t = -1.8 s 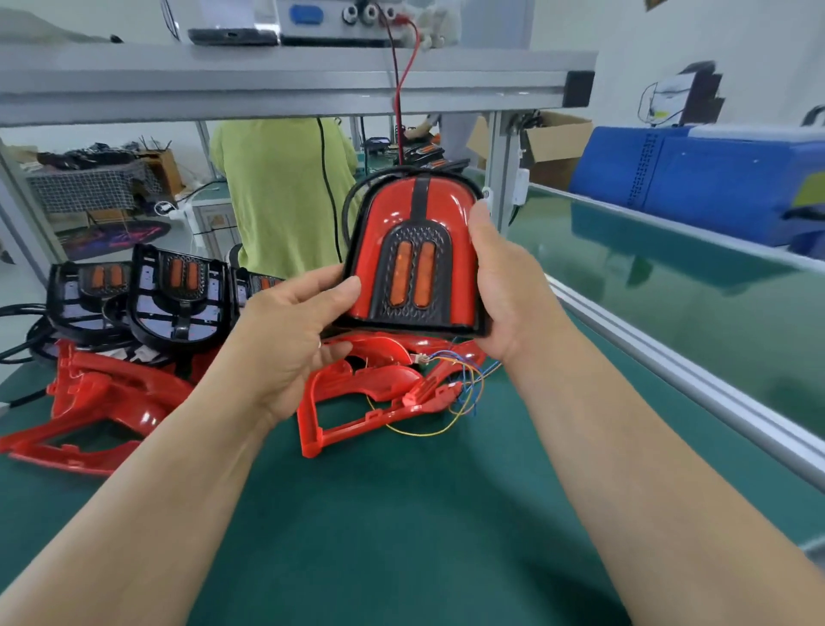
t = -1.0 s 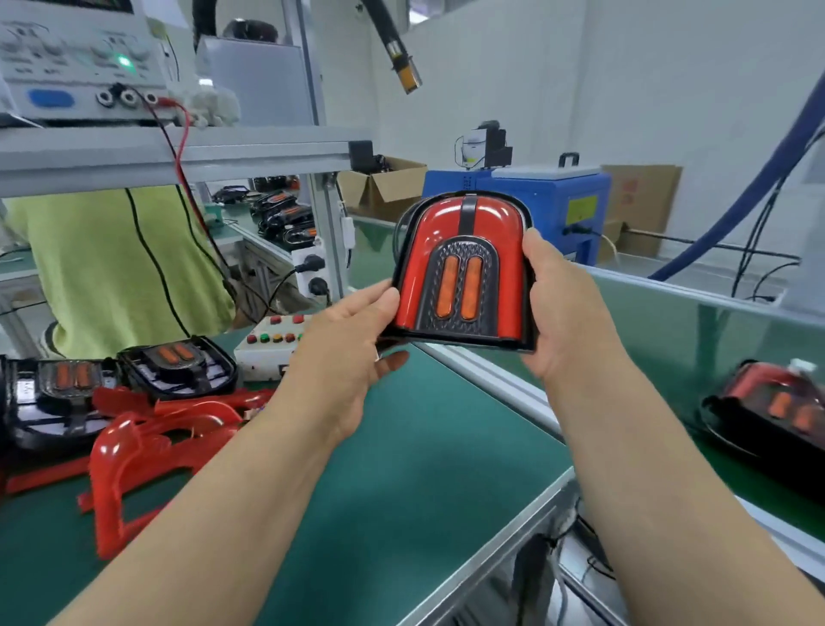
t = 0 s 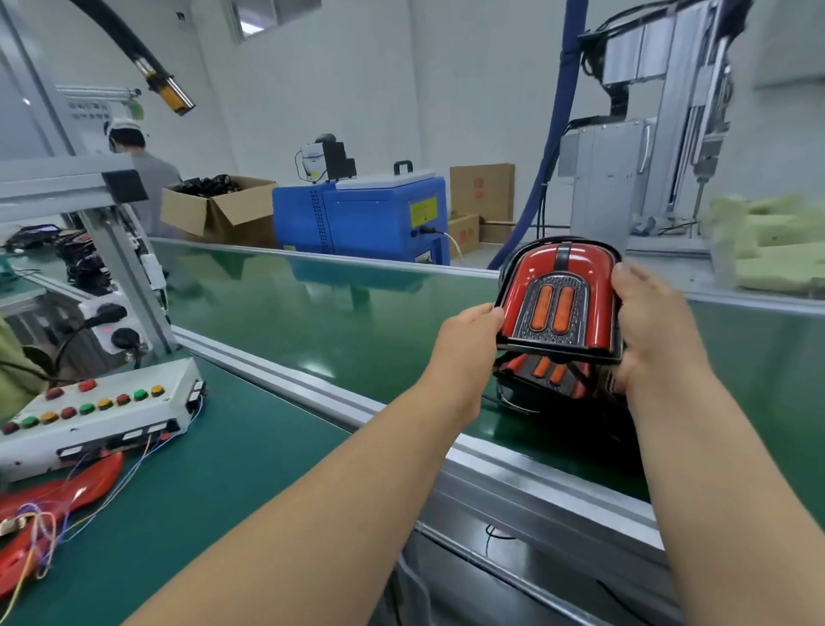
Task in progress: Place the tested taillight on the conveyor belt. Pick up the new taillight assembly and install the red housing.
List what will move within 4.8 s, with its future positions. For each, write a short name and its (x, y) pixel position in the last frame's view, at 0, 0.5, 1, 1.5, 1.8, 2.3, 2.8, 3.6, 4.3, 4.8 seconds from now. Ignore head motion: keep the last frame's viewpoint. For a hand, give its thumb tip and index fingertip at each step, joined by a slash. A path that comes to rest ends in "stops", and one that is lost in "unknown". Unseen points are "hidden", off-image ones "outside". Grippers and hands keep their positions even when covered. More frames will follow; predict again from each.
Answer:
red and black assembled taillight: (559, 299) (582, 321) (582, 338) (575, 340) (575, 340) hidden hidden hidden hidden hidden
left hand: (500, 322)/(531, 326) (528, 317)/(547, 343) (525, 308)/(550, 336) (390, 293)/(407, 293) (249, 333)/(268, 322) outside outside outside outside outside
right hand: (612, 268)/(603, 262) (632, 289)/(638, 279) (635, 309)/(642, 290) (486, 260)/(470, 241) (336, 303)/(307, 292) (28, 405)/outside outside outside outside outside

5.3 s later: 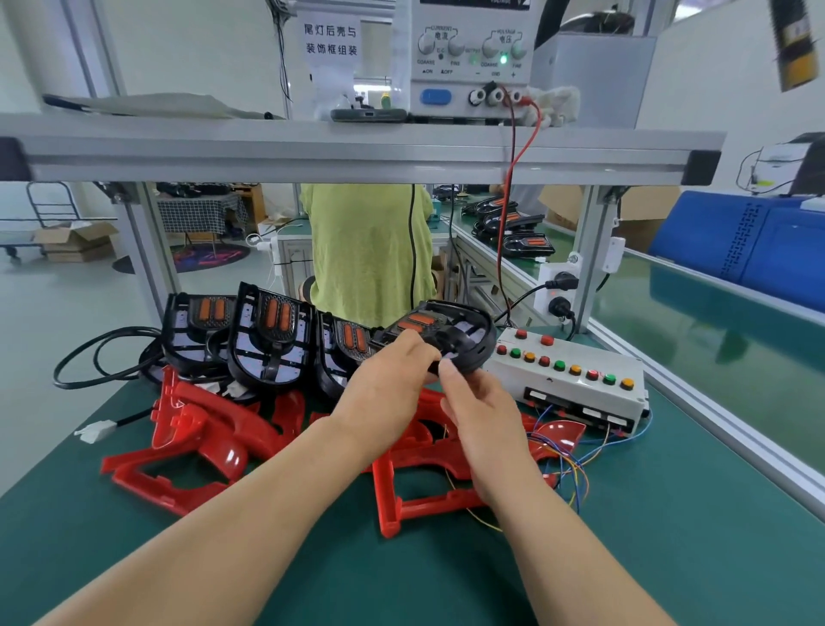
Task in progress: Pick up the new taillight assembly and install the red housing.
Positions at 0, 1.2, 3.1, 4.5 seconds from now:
black taillight assembly with LED board: (438, 334) (424, 344) (380, 429) (402, 398)
left hand: (423, 369)/(436, 360) (350, 338)/(369, 332) (389, 271)/(418, 286) (309, 351)/(342, 345)
right hand: (435, 359)/(434, 365) (504, 346)/(464, 343) (459, 363)/(406, 358) (477, 358)/(431, 351)

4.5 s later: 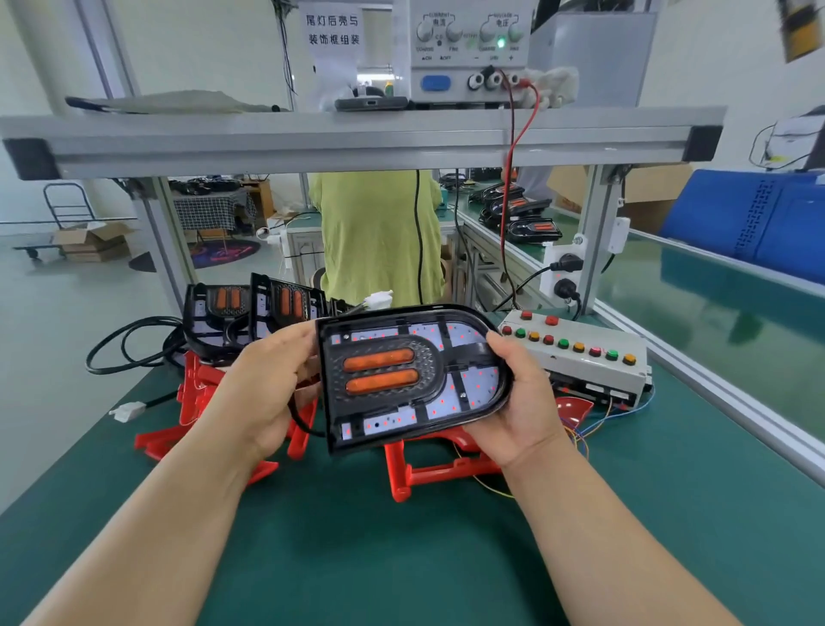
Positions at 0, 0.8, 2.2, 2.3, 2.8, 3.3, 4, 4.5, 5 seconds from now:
black taillight assembly with LED board: (410, 376) (432, 453) (454, 540) (453, 542) (451, 540) (449, 540) (451, 543) (450, 514) (455, 509)
curved red housing piece: (397, 459) (397, 459) (397, 459) (397, 459) (393, 432) (401, 422) (361, 430) (410, 477) (493, 605)
left hand: (321, 331)/(351, 326) (346, 387)/(374, 378) (290, 432)/(290, 431) (304, 430)/(301, 418) (411, 432)/(407, 408) (402, 448)/(390, 435) (324, 433)/(350, 412) (347, 451)/(375, 422) (408, 540)/(438, 501)
right hand: (480, 334)/(436, 329) (514, 412)/(465, 401) (506, 462)/(493, 488) (508, 463)/(498, 490) (511, 465)/(496, 484) (511, 463)/(495, 486) (507, 458)/(486, 487) (506, 446)/(503, 483) (511, 448)/(505, 465)

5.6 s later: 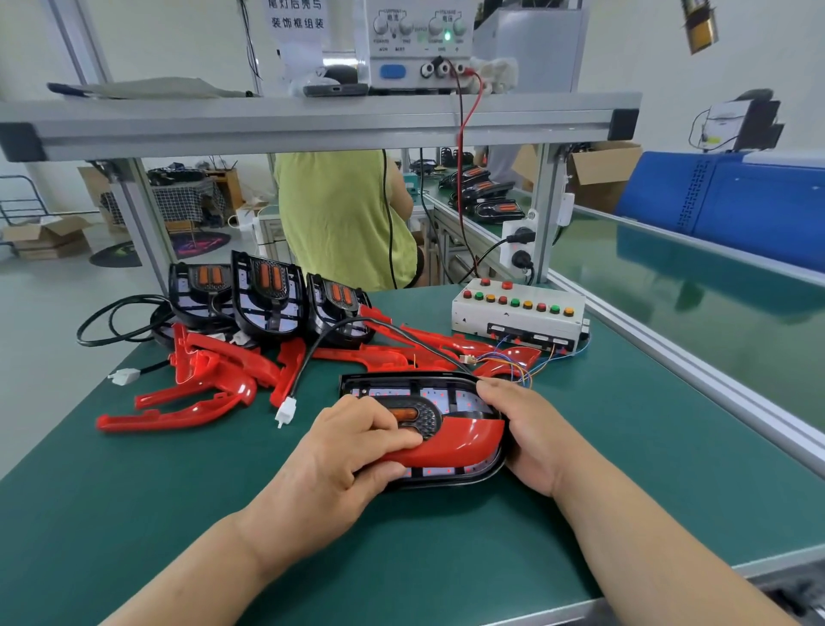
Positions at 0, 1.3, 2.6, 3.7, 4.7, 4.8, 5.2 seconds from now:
curved red housing piece: (438, 447) (436, 456) (436, 461) (434, 466) stops
left hand: (403, 462)/(421, 434) (404, 471)/(423, 447) (398, 474)/(420, 453) (398, 481)/(416, 460) (400, 473)/(414, 455) (396, 475)/(413, 454) (395, 480)/(414, 454)
right hand: (472, 389)/(457, 389) (475, 387)/(444, 378) (470, 442)/(435, 386) (469, 454)/(432, 386) (460, 458)/(432, 386) (458, 463)/(432, 388) (459, 467)/(437, 391)

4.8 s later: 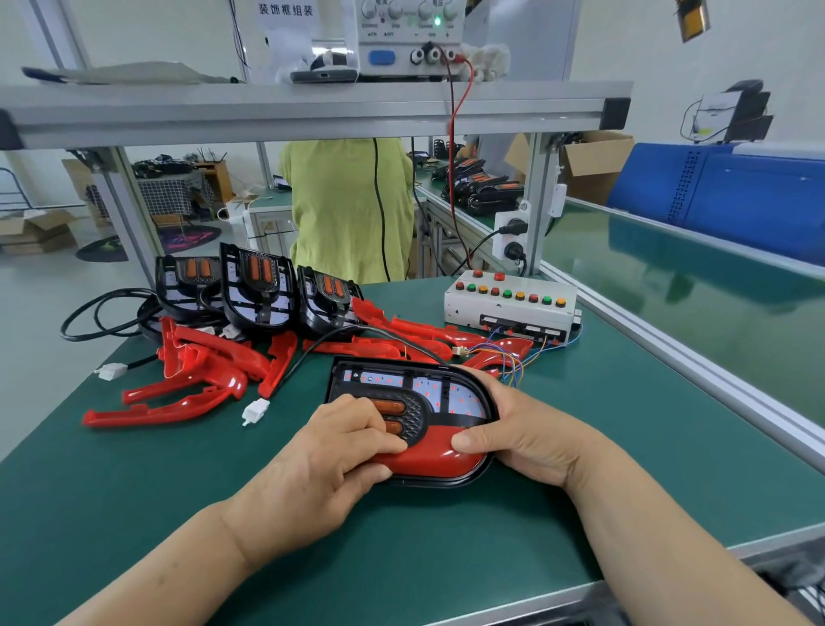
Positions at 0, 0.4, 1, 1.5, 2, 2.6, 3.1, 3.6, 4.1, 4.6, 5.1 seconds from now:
curved red housing piece: (424, 456) (423, 456) (422, 455) (421, 455) (423, 454) (423, 455) (422, 457) (407, 458) stops
left hand: (388, 466)/(405, 444) (387, 470)/(406, 445) (391, 478)/(387, 454) (395, 472)/(394, 443) (386, 467)/(405, 440) (394, 471)/(408, 444) (397, 479)/(407, 444) (322, 455)/(306, 424) (339, 467)/(345, 459) (342, 458)/(354, 440) (345, 451)/(355, 447)
right hand: (450, 453)/(424, 379) (451, 457)/(429, 383) (451, 454)/(429, 379) (450, 450)/(427, 383) (451, 404)/(432, 382) (449, 454)/(425, 382) stops

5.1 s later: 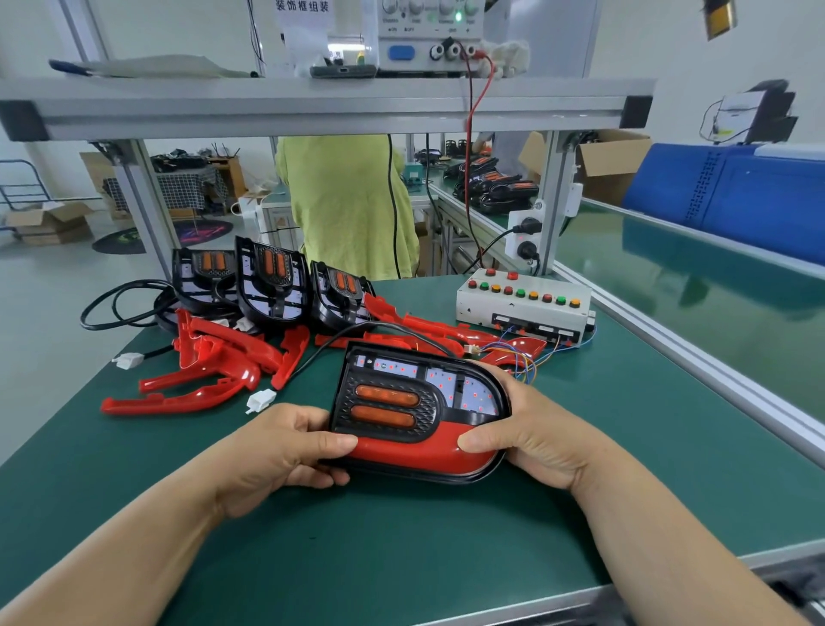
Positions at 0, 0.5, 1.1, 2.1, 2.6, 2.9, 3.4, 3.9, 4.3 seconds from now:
curved red housing piece: (291, 354) (291, 354) (291, 354) (291, 354) (289, 348) (265, 343) (341, 301) (411, 360) (414, 367)
left hand: (358, 446)/(367, 442) (356, 446)/(364, 445) (359, 449)/(359, 443) (305, 354)/(297, 353) (288, 376)/(276, 354) (243, 329)/(257, 331) (270, 319)/(284, 308) (341, 342)/(357, 331) (355, 358)/(367, 338)
right hand: (460, 454)/(439, 374) (459, 452)/(438, 377) (462, 458)/(443, 376) (458, 439)/(440, 367) (461, 433)/(453, 357) (465, 425)/(453, 358) (481, 429)/(451, 361) (481, 427)/(447, 359) (478, 428)/(439, 366)

